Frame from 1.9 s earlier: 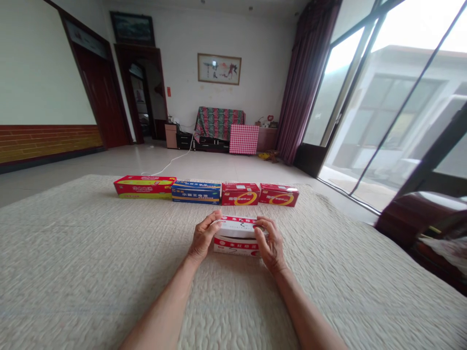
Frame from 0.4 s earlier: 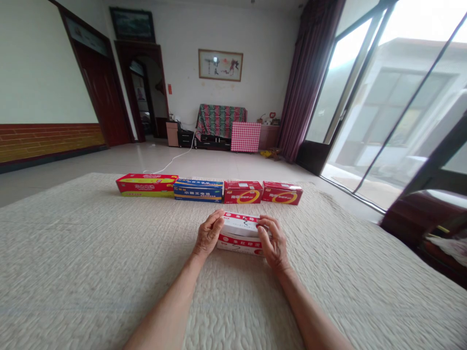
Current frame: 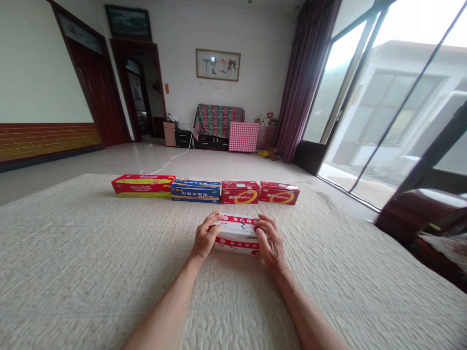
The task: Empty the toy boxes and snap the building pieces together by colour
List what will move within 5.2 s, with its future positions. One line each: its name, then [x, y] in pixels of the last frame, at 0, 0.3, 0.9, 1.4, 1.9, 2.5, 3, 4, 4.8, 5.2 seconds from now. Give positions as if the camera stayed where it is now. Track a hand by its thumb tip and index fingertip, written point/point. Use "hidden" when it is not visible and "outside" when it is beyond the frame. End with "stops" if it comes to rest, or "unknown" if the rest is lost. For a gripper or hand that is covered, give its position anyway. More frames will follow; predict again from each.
white and red cardboard box: [237, 234] [239, 234] [241, 235] [304, 224] [318, 222] [298, 229] [244, 263] stops
left hand: [220, 226]/[224, 218] [220, 226]/[224, 219] [223, 221]/[224, 215] [224, 222]/[225, 222] [224, 223]/[224, 224] [226, 224]/[225, 224] [218, 253]/[220, 239] [223, 262]/[230, 245] [222, 268]/[230, 245] [219, 266]/[226, 244]
right hand: [260, 230]/[255, 226] [262, 229]/[257, 227] [253, 243]/[251, 228] [309, 224]/[313, 218] [326, 224]/[328, 215] [311, 236]/[306, 221] [264, 273]/[262, 249] [275, 272]/[267, 237] [271, 276]/[265, 238] [273, 279]/[266, 243]

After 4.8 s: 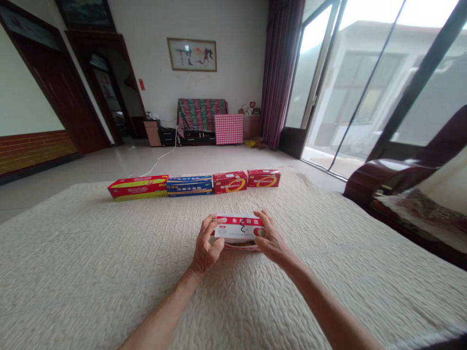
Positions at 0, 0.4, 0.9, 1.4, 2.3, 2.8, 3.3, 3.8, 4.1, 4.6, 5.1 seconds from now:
white and red cardboard box: [239, 233] [239, 233] [238, 234] [238, 234] [245, 238] [248, 240] [247, 238] [247, 237] stops
left hand: [220, 239]/[225, 222] [218, 238]/[221, 221] [219, 238]/[221, 222] [221, 243]/[225, 223] [222, 240]/[221, 217] [223, 244]/[230, 226] [222, 235]/[226, 219] [216, 227]/[219, 219] [214, 227]/[219, 228] [222, 222]/[227, 213] [220, 222]/[226, 214]
right hand: [258, 240]/[252, 214] [259, 241]/[253, 217] [258, 243]/[251, 219] [258, 242]/[249, 220] [262, 218]/[260, 217] [263, 217]/[266, 206] [266, 226]/[263, 207] [278, 222]/[274, 216] [276, 223]/[271, 227] [269, 230]/[263, 213] [271, 230]/[264, 217]

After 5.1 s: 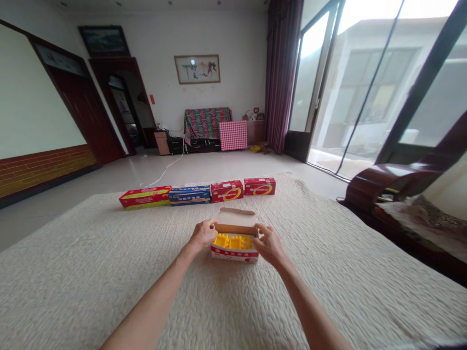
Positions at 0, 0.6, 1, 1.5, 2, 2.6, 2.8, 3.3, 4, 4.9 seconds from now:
white and red cardboard box: [235, 243] [222, 224] [213, 219] [211, 219] [212, 218] [206, 208] [211, 200] [225, 200] [257, 231] [252, 228]
bunch of yellow building pieces: [233, 241] [221, 226] [211, 220] [210, 220] [206, 227] [209, 232] stops
white padding sheet: hidden hidden hidden hidden hidden hidden [206, 212] [206, 222] [206, 222] [209, 227]
left hand: [213, 231]/[219, 223] [202, 217]/[209, 210] [198, 210]/[200, 209] [197, 206]/[197, 211] [199, 208]/[196, 221] [191, 207]/[194, 207] [197, 201]/[197, 197] [208, 195]/[209, 191] [237, 216]/[237, 222] [192, 243]/[210, 226]
right hand: [258, 238]/[253, 226] [243, 221]/[239, 211] [232, 215]/[229, 214] [228, 209]/[227, 215] [227, 215]/[227, 221] [219, 218]/[222, 214] [227, 209]/[228, 209] [243, 200]/[239, 207] [279, 218]/[282, 234] [228, 240]/[220, 239]

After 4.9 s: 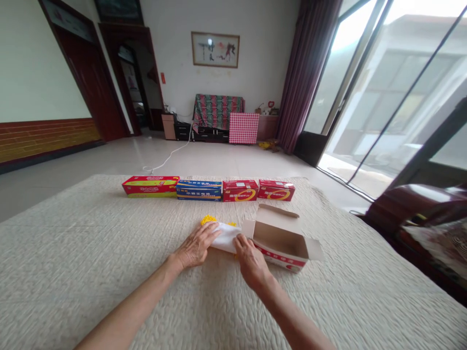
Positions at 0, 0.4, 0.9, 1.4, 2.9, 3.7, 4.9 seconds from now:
white padding sheet: [226, 236] [224, 236] [218, 230] [264, 223] [281, 232] [279, 232] [279, 235]
left hand: [201, 248]/[223, 232] [206, 243]/[220, 230] [207, 230]/[211, 222] [258, 214]/[256, 215] [260, 212]/[257, 215] [275, 218]/[272, 226] [267, 226]/[272, 219]
right hand: [243, 252]/[233, 249] [239, 245]/[232, 242] [240, 226]/[235, 225] [280, 220]/[282, 210] [306, 231]/[306, 220] [286, 230]/[280, 226] [294, 239]/[292, 230]

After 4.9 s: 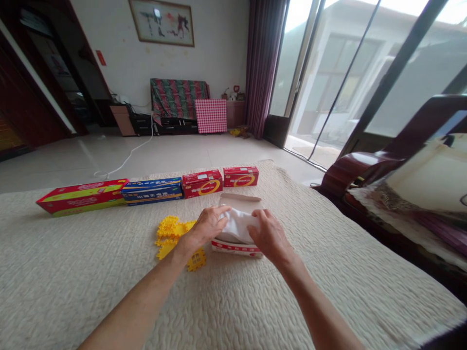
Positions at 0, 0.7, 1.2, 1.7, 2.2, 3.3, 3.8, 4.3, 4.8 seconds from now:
white padding sheet: [238, 226] [239, 237] [234, 238] [234, 237] [236, 234] hidden hidden hidden hidden
left hand: [226, 218]/[232, 209] [226, 233]/[232, 234] [230, 226]/[231, 234] [229, 231]/[236, 234] [206, 215]/[207, 207] [220, 225]/[219, 212] [213, 214]/[219, 213] [218, 224]/[223, 215] [217, 231]/[222, 214]
right hand: [253, 226]/[251, 216] [253, 232]/[250, 226] [245, 235]/[240, 240] [243, 234]/[244, 245] [271, 219]/[271, 214] [254, 244]/[255, 224] [256, 240]/[255, 232] [257, 239]/[255, 228] [255, 244]/[254, 233]

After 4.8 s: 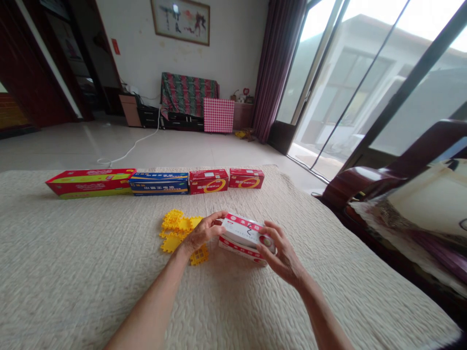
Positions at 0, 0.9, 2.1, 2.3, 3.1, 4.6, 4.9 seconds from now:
white and red cardboard box: [244, 238] [274, 215] [298, 208] stops
red box with yellow swirl: [247, 179] [247, 179] [247, 178] [251, 180] [236, 230] [215, 232] [215, 233]
left hand: [224, 229]/[228, 213] [229, 218]/[230, 213] [242, 177]/[244, 178] [248, 179]/[248, 179] [227, 232]/[230, 234] [190, 232]/[199, 215] [189, 231]/[201, 211]
right hand: [260, 245]/[259, 235] [290, 229]/[286, 216] [253, 179]/[250, 179] [257, 177]/[255, 180] [246, 238]/[242, 240] [241, 235]/[232, 221] [239, 236]/[235, 222]

